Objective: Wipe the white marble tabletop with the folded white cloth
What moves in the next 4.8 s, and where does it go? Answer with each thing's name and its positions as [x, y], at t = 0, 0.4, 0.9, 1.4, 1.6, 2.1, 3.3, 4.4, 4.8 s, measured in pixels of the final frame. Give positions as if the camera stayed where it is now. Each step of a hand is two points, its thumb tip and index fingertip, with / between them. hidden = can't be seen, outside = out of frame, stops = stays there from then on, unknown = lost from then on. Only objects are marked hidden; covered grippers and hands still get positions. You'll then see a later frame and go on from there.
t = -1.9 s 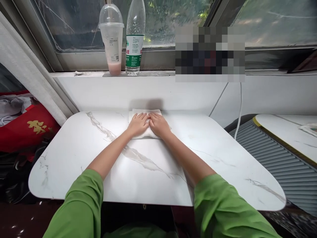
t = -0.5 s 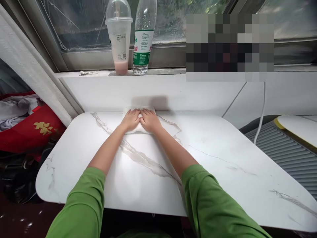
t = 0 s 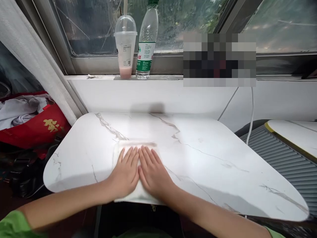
folded white cloth: [137, 172] [122, 139] [121, 121] [113, 164] [99, 173] [95, 128] [132, 171] [145, 137] [184, 178]
left hand: [137, 165]/[142, 151] [119, 135]/[125, 129] [118, 117]/[123, 116] [112, 155]/[117, 146] [97, 166]/[103, 153] [93, 125]/[96, 123] [138, 169]/[137, 152] [147, 133]/[146, 125] [193, 178]/[187, 158]
right hand: [139, 164]/[138, 149] [122, 137]/[122, 127] [121, 119]/[121, 114] [113, 159]/[112, 145] [97, 170]/[97, 153] [94, 127]/[96, 120] [135, 169]/[129, 151] [149, 134]/[145, 126] [188, 176]/[185, 155]

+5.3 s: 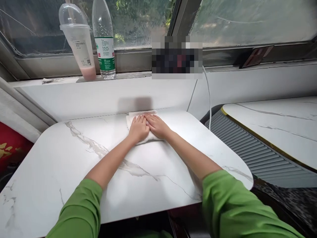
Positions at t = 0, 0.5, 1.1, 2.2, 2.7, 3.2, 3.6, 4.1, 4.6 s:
folded white cloth: [145, 127] [149, 133] [215, 168] [176, 121] [177, 159] [163, 146] [152, 121] [152, 147] [141, 165]
left hand: [147, 125]/[146, 117] [154, 133]/[152, 124] [231, 172]/[218, 151] [180, 120]/[177, 112] [181, 162]/[177, 146] [167, 146]/[166, 134] [154, 119]/[155, 113] [155, 148]/[156, 136] [145, 167]/[145, 150]
right hand: [147, 123]/[144, 116] [154, 132]/[150, 122] [225, 165]/[213, 148] [180, 119]/[175, 111] [181, 157]/[174, 142] [168, 142]/[163, 132] [156, 117]/[152, 112] [157, 144]/[153, 133] [145, 161]/[140, 146]

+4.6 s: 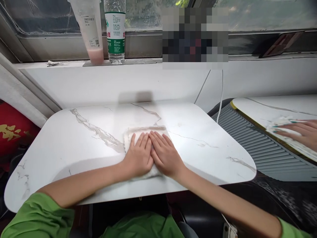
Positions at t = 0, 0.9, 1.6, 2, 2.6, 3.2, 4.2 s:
folded white cloth: [147, 152] [138, 134] [119, 139] [115, 115] [116, 135] [99, 155] [76, 155]
left hand: [151, 153]/[152, 138] [139, 133]/[141, 123] [119, 136]/[121, 127] [114, 112]/[116, 107] [116, 132]/[118, 124] [96, 153]/[98, 138] [70, 154]/[75, 139]
right hand: [152, 148]/[147, 134] [141, 131]/[140, 120] [122, 134]/[120, 125] [116, 110]/[115, 106] [119, 131]/[117, 122] [100, 150]/[97, 138] [72, 154]/[75, 138]

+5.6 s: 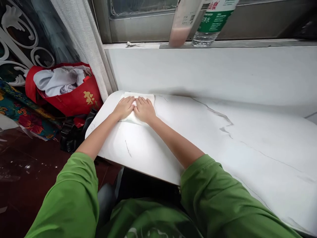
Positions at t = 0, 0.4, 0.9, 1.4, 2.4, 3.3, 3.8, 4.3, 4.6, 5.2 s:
folded white cloth: [136, 108] [155, 149] [166, 115] [169, 106] [202, 112] [268, 184] [233, 115] [237, 118] [300, 168] outside
left hand: [133, 105]/[136, 99] [153, 144]/[154, 131] [164, 113]/[166, 106] [167, 103]/[170, 97] [203, 109]/[203, 102] [277, 190]/[271, 164] [240, 115]/[239, 106] [242, 118]/[241, 108] outside/[316, 153] outside
right hand: [136, 106]/[137, 99] [156, 146]/[154, 131] [166, 113]/[165, 104] [173, 104]/[169, 96] [207, 110]/[202, 102] [280, 185]/[277, 158] [245, 113]/[236, 106] [247, 117]/[239, 107] outside/[316, 149] outside

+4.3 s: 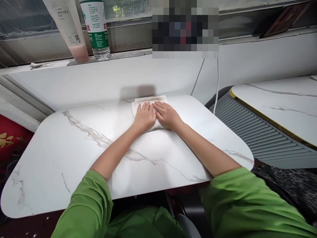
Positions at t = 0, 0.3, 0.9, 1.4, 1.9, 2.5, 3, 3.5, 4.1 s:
folded white cloth: [153, 114] [189, 139] [202, 133] [175, 103] [174, 107] [170, 161] [148, 114] [145, 111] [140, 166]
left hand: [154, 113]/[152, 105] [200, 140]/[191, 125] [213, 134]/[205, 121] [179, 101]/[178, 96] [178, 106]/[176, 99] [177, 167]/[174, 146] [150, 113]/[150, 106] [147, 109]/[147, 103] [142, 165]/[144, 147]
right hand: [157, 112]/[152, 105] [201, 137]/[188, 124] [212, 128]/[197, 117] [181, 100]/[173, 95] [181, 105]/[173, 98] [178, 159]/[168, 140] [151, 110]/[147, 104] [149, 107]/[146, 101] [143, 161]/[137, 144]

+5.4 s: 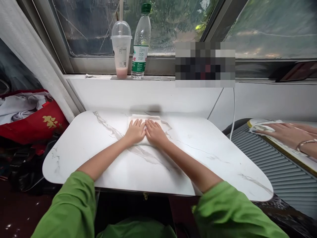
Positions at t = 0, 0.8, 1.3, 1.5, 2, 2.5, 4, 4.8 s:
folded white cloth: [145, 130] [129, 124] [129, 120] [129, 129] [118, 158] [109, 122] [99, 125] [90, 131]
left hand: [144, 130]/[145, 123] [127, 121]/[130, 119] [127, 118]/[129, 115] [128, 128]/[129, 123] [116, 155]/[122, 145] [106, 119]/[110, 118] [95, 121]/[99, 119] [87, 126]/[90, 122]
right hand: [147, 129]/[145, 122] [130, 123]/[128, 117] [130, 119]/[129, 114] [131, 129]/[130, 122] [118, 158]/[116, 144] [109, 122]/[109, 116] [97, 124]/[98, 117] [87, 129]/[90, 121]

